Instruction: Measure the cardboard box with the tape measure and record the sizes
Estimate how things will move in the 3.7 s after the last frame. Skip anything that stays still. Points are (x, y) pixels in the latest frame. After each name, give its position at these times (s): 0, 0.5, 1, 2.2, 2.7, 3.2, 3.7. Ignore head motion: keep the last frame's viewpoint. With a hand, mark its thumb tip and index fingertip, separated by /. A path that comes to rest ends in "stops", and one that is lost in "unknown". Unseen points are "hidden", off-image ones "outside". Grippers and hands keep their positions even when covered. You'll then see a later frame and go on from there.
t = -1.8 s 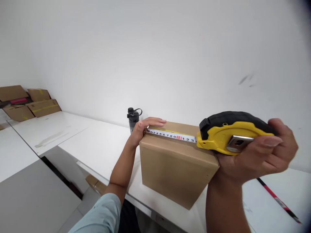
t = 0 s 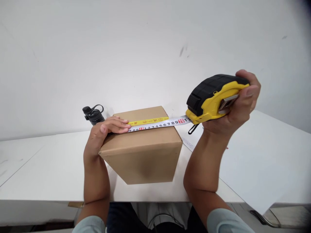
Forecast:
yellow and black tape measure: (215, 99) (195, 101) (179, 103) (196, 96) (156, 106) (158, 110) (155, 113)
left hand: (100, 124)/(126, 132) (100, 125)/(128, 132) (102, 126)/(128, 131) (119, 131)/(115, 106) (81, 115)/(93, 107) (78, 110)/(93, 110) (91, 120)/(99, 114)
right hand: (254, 86)/(234, 77) (227, 85)/(210, 79) (205, 87)/(192, 81) unknown

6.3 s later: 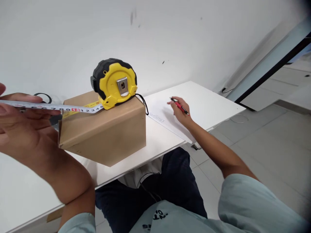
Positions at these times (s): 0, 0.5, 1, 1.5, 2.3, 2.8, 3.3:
yellow and black tape measure: hidden hidden hidden (115, 91) (119, 84) stops
red and black pen: (179, 106) (179, 115) (177, 119) (178, 120) (178, 118) (177, 118) (175, 116)
right hand: (170, 103)/(171, 99) (166, 112)/(166, 121) (162, 118)/(166, 124) (163, 120)/(165, 125) (163, 117)/(166, 123) (162, 116)/(165, 123) (171, 116)/(169, 105)

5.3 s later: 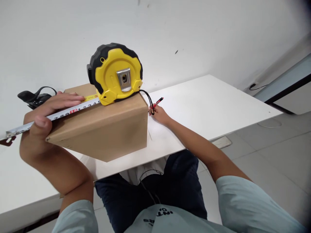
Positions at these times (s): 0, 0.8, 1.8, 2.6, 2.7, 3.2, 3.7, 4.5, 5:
left hand: (38, 117)/(82, 107) (42, 111)/(77, 106) (46, 111)/(79, 105) (36, 109)/(78, 105) (36, 109)/(78, 105) (38, 110)/(78, 105) (39, 110)/(79, 106) (20, 111)/(73, 107) unknown

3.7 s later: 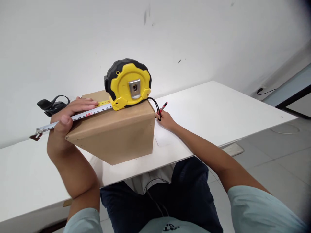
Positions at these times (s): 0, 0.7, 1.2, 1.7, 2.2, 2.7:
yellow and black tape measure: (128, 84) (129, 85) (126, 85) (124, 86) stops
cardboard box with yellow tape: (115, 129) (115, 129) (114, 132) (113, 135) stops
left hand: (63, 113)/(94, 110) (49, 115)/(89, 112) unknown

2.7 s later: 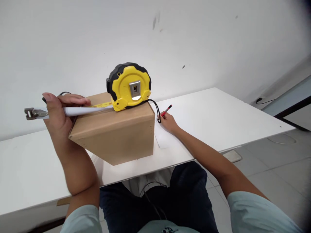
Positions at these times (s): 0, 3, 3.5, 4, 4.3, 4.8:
yellow and black tape measure: (129, 86) (154, 105) (148, 109) (146, 97) (151, 92) (183, 83)
red and black pen: (166, 111) hidden hidden hidden hidden (152, 112)
left hand: (31, 86)/(80, 106) (37, 100)/(79, 99) (23, 106)/(86, 106) (43, 132)/(107, 128) (57, 128)/(105, 127) (64, 122)/(104, 124)

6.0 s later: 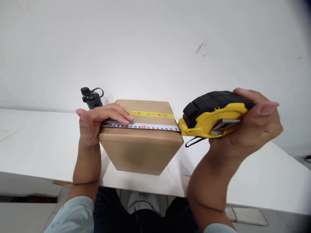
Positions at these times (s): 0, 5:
yellow and black tape measure: (215, 116) (246, 127)
cardboard box with yellow tape: (141, 137) (135, 143)
left hand: (50, 119)/(128, 128) (128, 111)/(140, 99)
right hand: (280, 100)/(234, 92) outside/(269, 104)

